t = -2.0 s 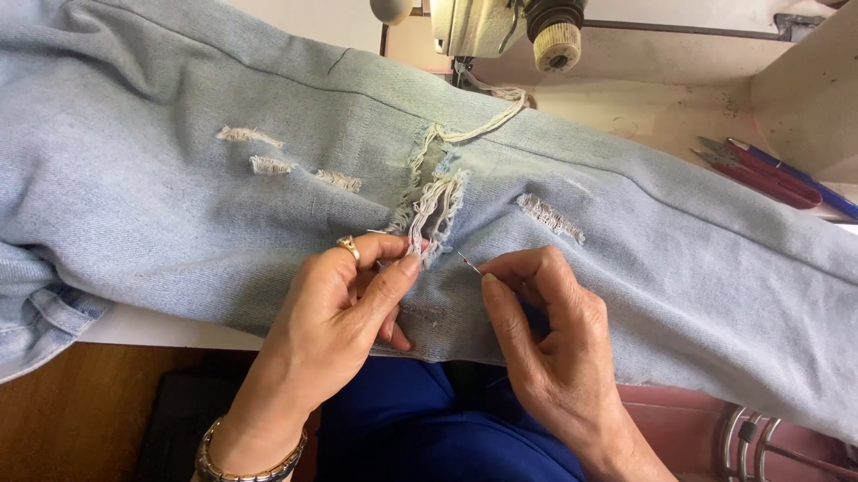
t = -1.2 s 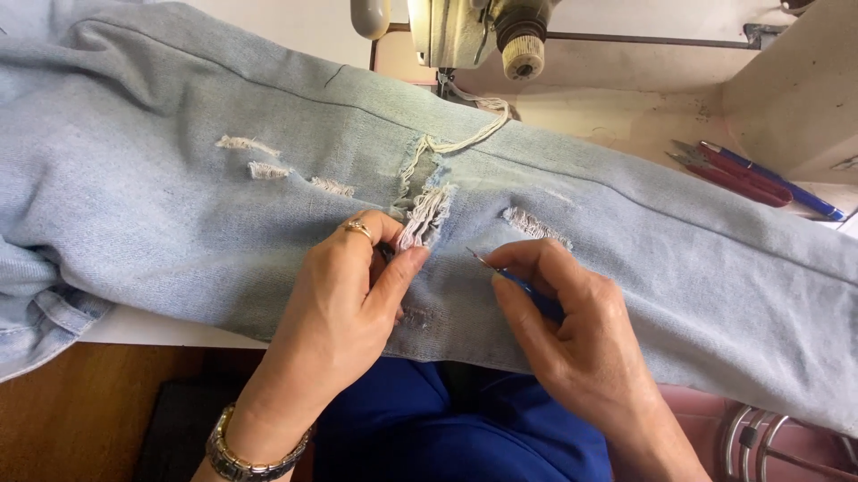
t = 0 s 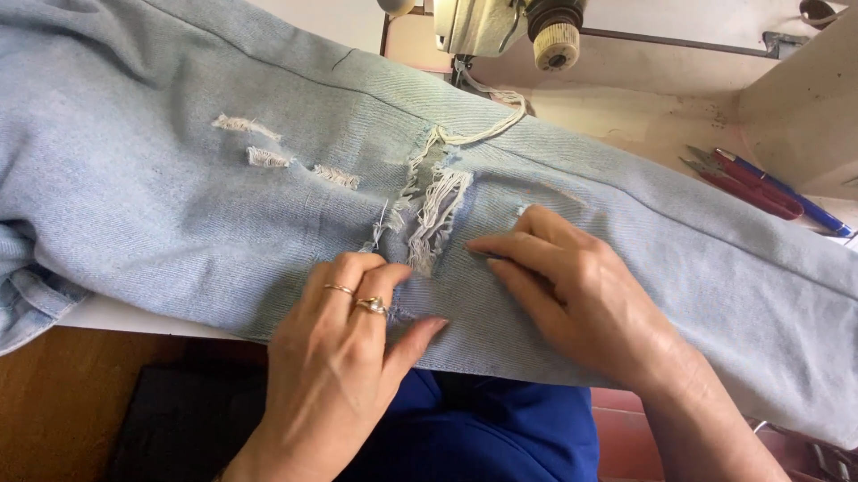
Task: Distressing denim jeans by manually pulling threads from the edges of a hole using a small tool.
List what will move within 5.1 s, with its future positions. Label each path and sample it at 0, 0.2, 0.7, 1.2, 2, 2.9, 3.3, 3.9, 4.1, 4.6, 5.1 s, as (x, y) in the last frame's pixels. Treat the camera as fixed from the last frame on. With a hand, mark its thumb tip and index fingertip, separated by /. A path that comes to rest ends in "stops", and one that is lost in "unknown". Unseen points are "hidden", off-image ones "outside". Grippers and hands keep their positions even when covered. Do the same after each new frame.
blue-handled seam ripper: (523, 269) (527, 268) (501, 279) (494, 279) (487, 276) (486, 277) (487, 275) (470, 270) (490, 262) (502, 279) (499, 280)
left hand: (447, 317)/(409, 277) (437, 325)/(395, 275) (432, 320)/(447, 280) (435, 331)/(453, 287) (437, 327)/(452, 291) (436, 328)/(451, 289) (436, 326)/(453, 291) (439, 331)/(457, 290) (431, 331)/(455, 298) (433, 320)/(454, 287) (433, 325)/(451, 284)
right hand: (497, 266)/(469, 247) (512, 267)/(482, 242) (485, 285)/(478, 274) (479, 282)/(469, 274) (475, 279)/(474, 271) (473, 275)/(469, 273) (472, 276)/(471, 271) (454, 276)/(456, 266) (463, 263)/(466, 261) (479, 277)/(481, 278) (476, 278)/(479, 278)

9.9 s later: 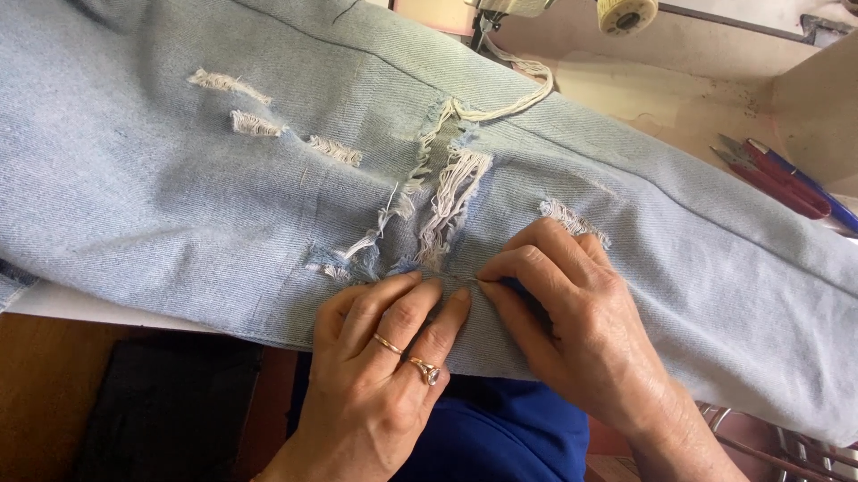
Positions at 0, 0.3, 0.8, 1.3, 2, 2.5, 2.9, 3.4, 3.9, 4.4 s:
light blue ripped jeans: (409, 185) (409, 185) (409, 185) (409, 185) (405, 186) (410, 194) (414, 201) (413, 195) (442, 156) (431, 153)
blue-handled seam ripper: (509, 284) (531, 278) (511, 287) (506, 286) (553, 264) (579, 291) (560, 341) (546, 259) (576, 96) (509, 312)
left hand: (445, 325)/(466, 292) (442, 325)/(467, 294) (445, 325)/(466, 292) (451, 322)/(467, 292) (413, 293)/(382, 253) (413, 297)/(386, 301) (440, 316)/(426, 274) (425, 275)/(428, 252) (462, 199)/(464, 159) (441, 220)/(469, 197)
right hand: (485, 283)/(485, 279) (501, 273)/(502, 270) (489, 290)/(487, 286) (483, 285)/(484, 283) (530, 253)/(520, 250) (560, 282)/(549, 282) (538, 341)/(528, 322) (519, 256)/(542, 183) (560, 98)/(566, 83) (468, 285)/(456, 249)

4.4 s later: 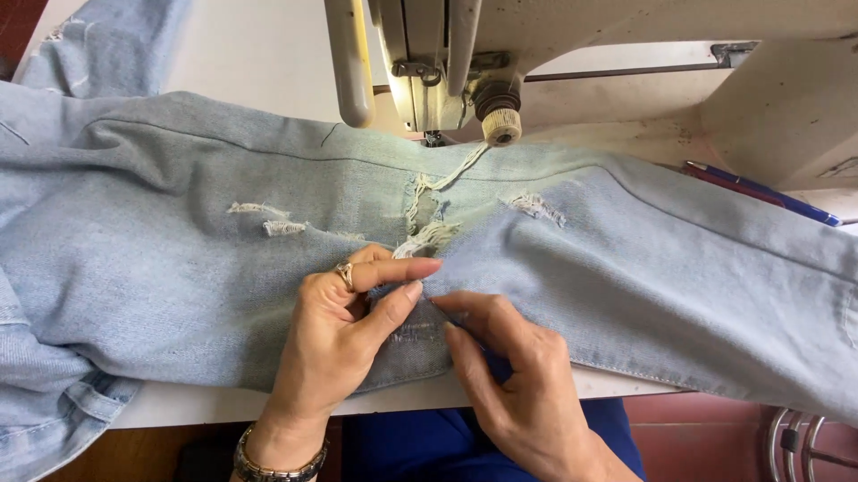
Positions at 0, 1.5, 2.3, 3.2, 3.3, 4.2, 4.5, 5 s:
blue-handled seam ripper: (485, 351) (464, 337) (459, 334) (459, 332) (460, 330) (466, 333) stops
left hand: (419, 288)/(438, 267) (421, 300)/(426, 257) stops
right hand: (449, 335)/(435, 308) (437, 328)/(442, 319) (434, 329)/(442, 319) (434, 330)/(442, 317) (435, 324)/(443, 314) (440, 325)/(445, 319) stops

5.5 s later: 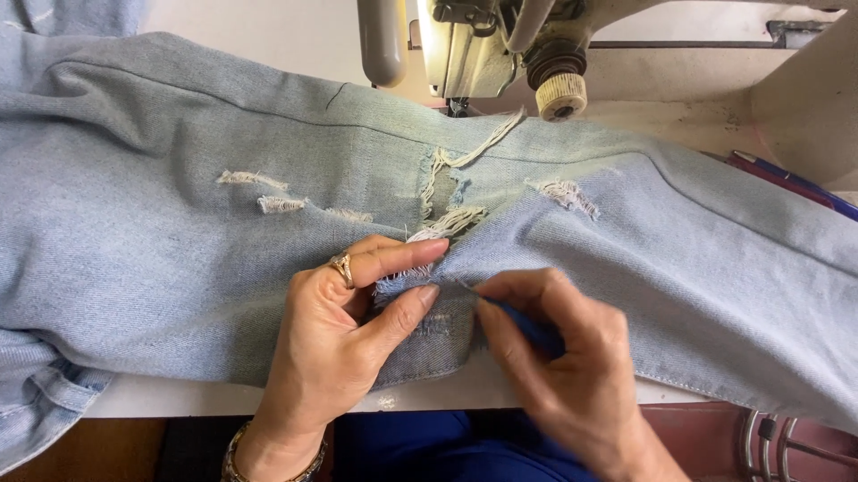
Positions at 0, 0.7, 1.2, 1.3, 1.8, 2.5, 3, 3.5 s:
blue-handled seam ripper: (516, 317) (523, 295) (522, 293) (520, 292) (520, 289) (512, 288) (505, 288) (495, 287)
left hand: (434, 290)/(442, 250) (432, 289)/(447, 254) (433, 287)/(448, 253) (432, 286)/(449, 256) (432, 290)/(453, 255) (435, 291)/(459, 252) (435, 288)/(456, 250) (440, 291)/(460, 257)
right hand: (482, 313)/(481, 297) (491, 296)/(485, 291) (489, 296)/(480, 291) (487, 294)/(478, 287) (487, 293)/(475, 290) (477, 297)/(468, 296) (473, 299)/(469, 293) (470, 295)/(471, 293)

